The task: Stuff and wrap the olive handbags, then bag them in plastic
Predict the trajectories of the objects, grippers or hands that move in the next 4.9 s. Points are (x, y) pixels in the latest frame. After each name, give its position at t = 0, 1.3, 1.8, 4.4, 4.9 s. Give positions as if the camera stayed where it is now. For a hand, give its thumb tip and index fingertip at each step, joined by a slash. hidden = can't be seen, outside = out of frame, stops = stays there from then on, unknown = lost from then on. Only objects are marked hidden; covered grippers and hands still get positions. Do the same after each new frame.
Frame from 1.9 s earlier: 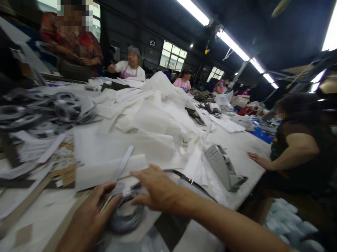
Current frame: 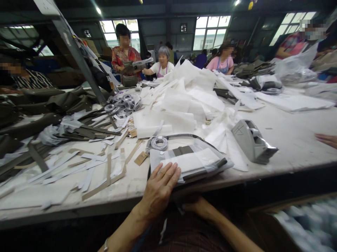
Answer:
olive handbag wrapped in white foam: (189, 161) (189, 162) (187, 164) (187, 154) (187, 154)
left hand: (170, 182)/(181, 172) (173, 192)/(179, 186) (175, 181)/(174, 185) unknown

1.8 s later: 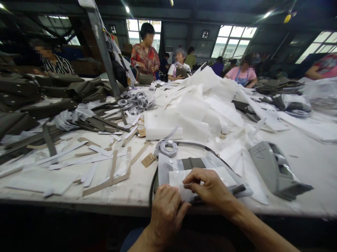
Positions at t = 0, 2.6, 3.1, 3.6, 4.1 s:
olive handbag wrapped in white foam: (196, 178) (197, 167) (197, 167) (195, 172) (193, 180)
strip of clear tape: hidden hidden (299, 171) (288, 195) (182, 179)
right hand: (186, 184)/(186, 187) (291, 166)/(290, 168) (312, 166)/(307, 167) (288, 192)/(294, 202) (195, 186)/(194, 189)

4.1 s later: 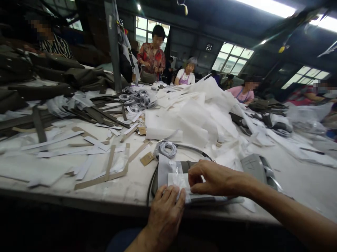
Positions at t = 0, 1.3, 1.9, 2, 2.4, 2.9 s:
left hand: (182, 202)/(187, 191) (181, 200)/(186, 191) (181, 202)/(186, 192) (179, 201)/(185, 192) (180, 202)/(182, 189) (160, 168)/(154, 158)
right hand: (197, 189)/(196, 192) (180, 164)/(178, 150) (165, 173)/(165, 154) (161, 178)/(163, 155) (199, 184)/(193, 179) (227, 209)/(208, 207)

